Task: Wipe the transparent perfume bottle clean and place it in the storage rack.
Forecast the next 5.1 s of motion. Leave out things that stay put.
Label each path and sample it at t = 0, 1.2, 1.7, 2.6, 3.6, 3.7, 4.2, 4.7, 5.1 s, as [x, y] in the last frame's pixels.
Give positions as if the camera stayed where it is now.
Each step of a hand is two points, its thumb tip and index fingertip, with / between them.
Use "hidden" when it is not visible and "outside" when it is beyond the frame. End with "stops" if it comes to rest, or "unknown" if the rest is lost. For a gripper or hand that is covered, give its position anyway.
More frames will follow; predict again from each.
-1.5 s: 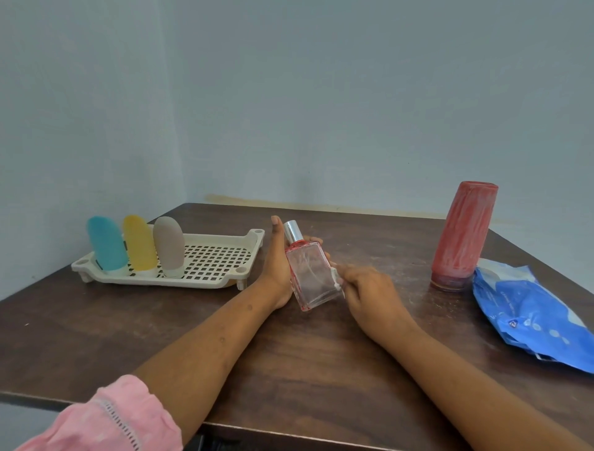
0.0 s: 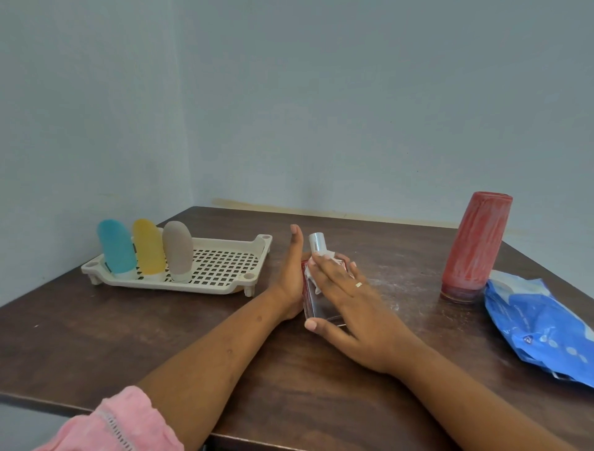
transparent perfume bottle: [320, 293] [326, 295] [320, 295] [323, 289] [328, 294] [326, 295] [331, 295] [339, 291] [336, 292]
white wet wipe: [325, 263] [336, 273] [312, 279] [317, 278] [326, 273] [322, 276] [326, 275] [356, 263] [345, 268]
left hand: [297, 223]/[349, 262] [305, 228]/[347, 268] [299, 225]/[354, 265] [326, 229]/[359, 258] [315, 231]/[357, 256] [314, 232]/[357, 257] [321, 224]/[359, 258] [330, 232]/[363, 257] [330, 233]/[359, 257]
right hand: [304, 316]/[307, 256] [330, 282]/[325, 259] [318, 287]/[302, 267] [322, 279]/[313, 259] [332, 273]/[324, 264] [325, 277]/[317, 266] [336, 272]/[322, 262] [362, 268]/[347, 252] [352, 264]/[340, 255]

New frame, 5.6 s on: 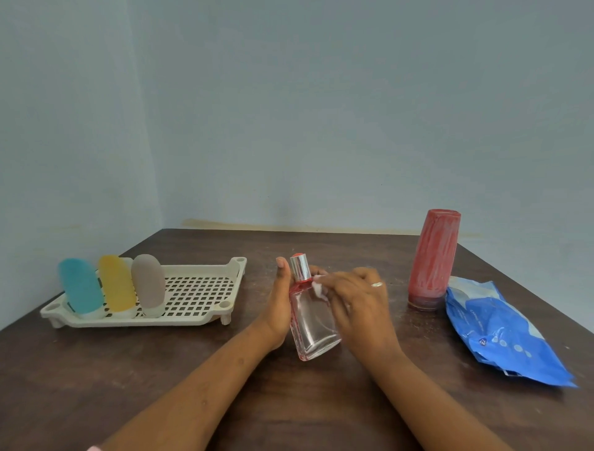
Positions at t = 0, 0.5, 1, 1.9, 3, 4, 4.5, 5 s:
white wet wipe: [319, 288] [317, 272] [310, 252] [312, 254] [337, 282] [320, 269] [319, 268] [329, 271]
left hand: [295, 260]/[332, 278] [308, 267]/[335, 276] [318, 274]/[334, 286] [330, 284]/[330, 294] [332, 285]/[336, 288] [342, 292]/[337, 281] [340, 292]/[334, 283] [332, 290]/[332, 283]
right hand: [322, 287]/[314, 282] [305, 272]/[311, 253] [315, 251]/[307, 244] [301, 257]/[293, 243] [323, 256]/[312, 268] [322, 277]/[316, 250] [323, 263]/[314, 255] [330, 265]/[322, 262]

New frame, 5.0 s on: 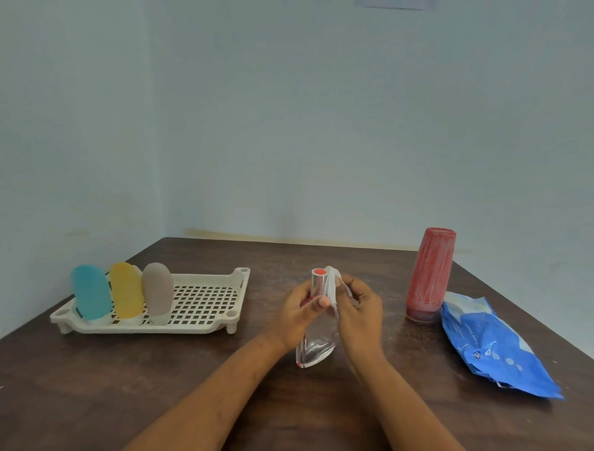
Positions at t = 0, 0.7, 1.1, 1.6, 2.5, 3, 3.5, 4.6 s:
transparent perfume bottle: [318, 326] [314, 324] [295, 321] [304, 321] [294, 309] [286, 307] [280, 297] [311, 328]
white wet wipe: [333, 284] [323, 278] [298, 306] [318, 300] [288, 363] [317, 342] [304, 346] [331, 309]
left hand: [339, 301]/[336, 295] [330, 292]/[329, 293] [293, 274]/[321, 286] [294, 277]/[324, 286] [271, 262]/[304, 287] [249, 255]/[293, 276] [227, 260]/[281, 264] [306, 280]/[327, 292]
right hand: [334, 278]/[326, 274] [326, 277]/[318, 262] [302, 306]/[292, 292] [322, 298]/[308, 282] [296, 356]/[277, 348] [317, 331]/[318, 328] [301, 331]/[314, 314] [328, 301]/[326, 294]

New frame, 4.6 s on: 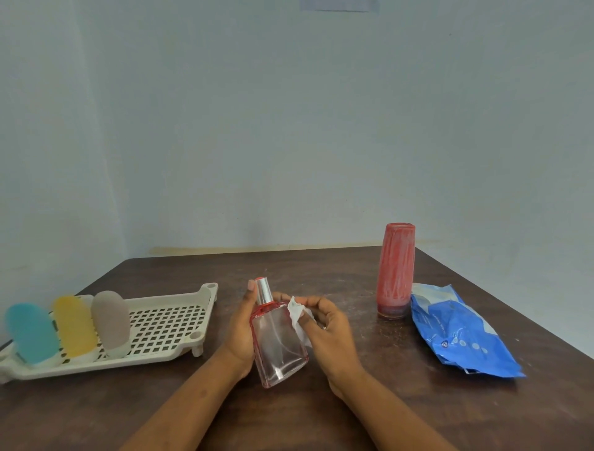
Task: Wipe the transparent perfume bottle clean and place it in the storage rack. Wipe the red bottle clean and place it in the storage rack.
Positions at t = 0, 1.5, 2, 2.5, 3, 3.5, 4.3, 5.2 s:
transparent perfume bottle: [277, 340] [151, 303] [157, 320] [164, 322] [160, 323] [158, 316] [154, 306] [142, 306]
white wet wipe: [299, 317] [294, 332] [294, 337] [292, 340] stops
left hand: [265, 292]/[294, 300] [161, 246]/[159, 270] [177, 274]/[161, 293] [179, 282]/[161, 300] [190, 282]/[162, 265] [175, 317]/[202, 276] [154, 336]/[178, 301] [139, 338]/[170, 296]
right hand: [295, 309]/[293, 302] [296, 326]/[286, 307] [296, 327]/[286, 309] [292, 328]/[284, 315] stops

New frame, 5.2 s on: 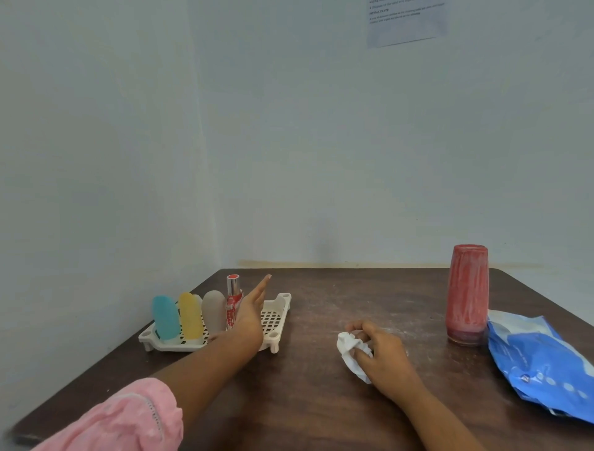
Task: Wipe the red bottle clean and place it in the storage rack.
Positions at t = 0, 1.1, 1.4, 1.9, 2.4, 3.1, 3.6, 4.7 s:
red bottle: [468, 295] [468, 295] [468, 295] [468, 295] [468, 296] [470, 294] [417, 300] [345, 340]
white wet wipe: [353, 353] [356, 347] [389, 331] [437, 362] [441, 366] [443, 366] [445, 362] [390, 378]
left hand: [230, 332]/[253, 301] [247, 316]/[261, 281] [325, 287]/[340, 252] [474, 268]/[450, 235] [496, 258]/[480, 238] [473, 218]/[489, 253] [397, 214]/[417, 252] [289, 271]/[334, 290]
right hand: [353, 342]/[345, 328] [353, 335]/[348, 329] [397, 331]/[385, 322] [452, 367]/[437, 358] [451, 364]/[436, 356] [448, 359]/[437, 349] [451, 358]/[442, 352] [356, 405]/[379, 365]

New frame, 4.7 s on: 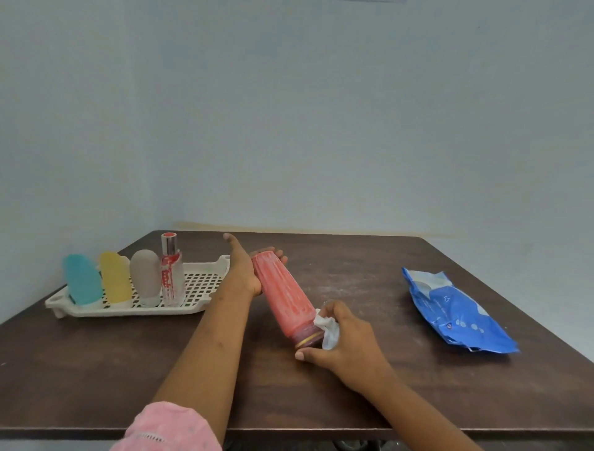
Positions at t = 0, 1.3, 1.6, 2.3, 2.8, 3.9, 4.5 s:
red bottle: [287, 299] [273, 278] [270, 275] stops
white wet wipe: [327, 328] [327, 309] [312, 305] [296, 308] [285, 300] [282, 303] [309, 311]
left hand: [233, 231]/[279, 251] [230, 239]/[281, 254] [227, 237]/[274, 251] [227, 235]/[264, 249] [227, 236]/[266, 250] [227, 237]/[250, 255] [226, 238]/[256, 251]
right hand: [295, 354]/[318, 317] [322, 297]/[323, 300] [312, 301]/[299, 290] [295, 307]/[286, 300] [285, 315]/[275, 308] [288, 329]/[275, 323] [312, 297]/[297, 292]

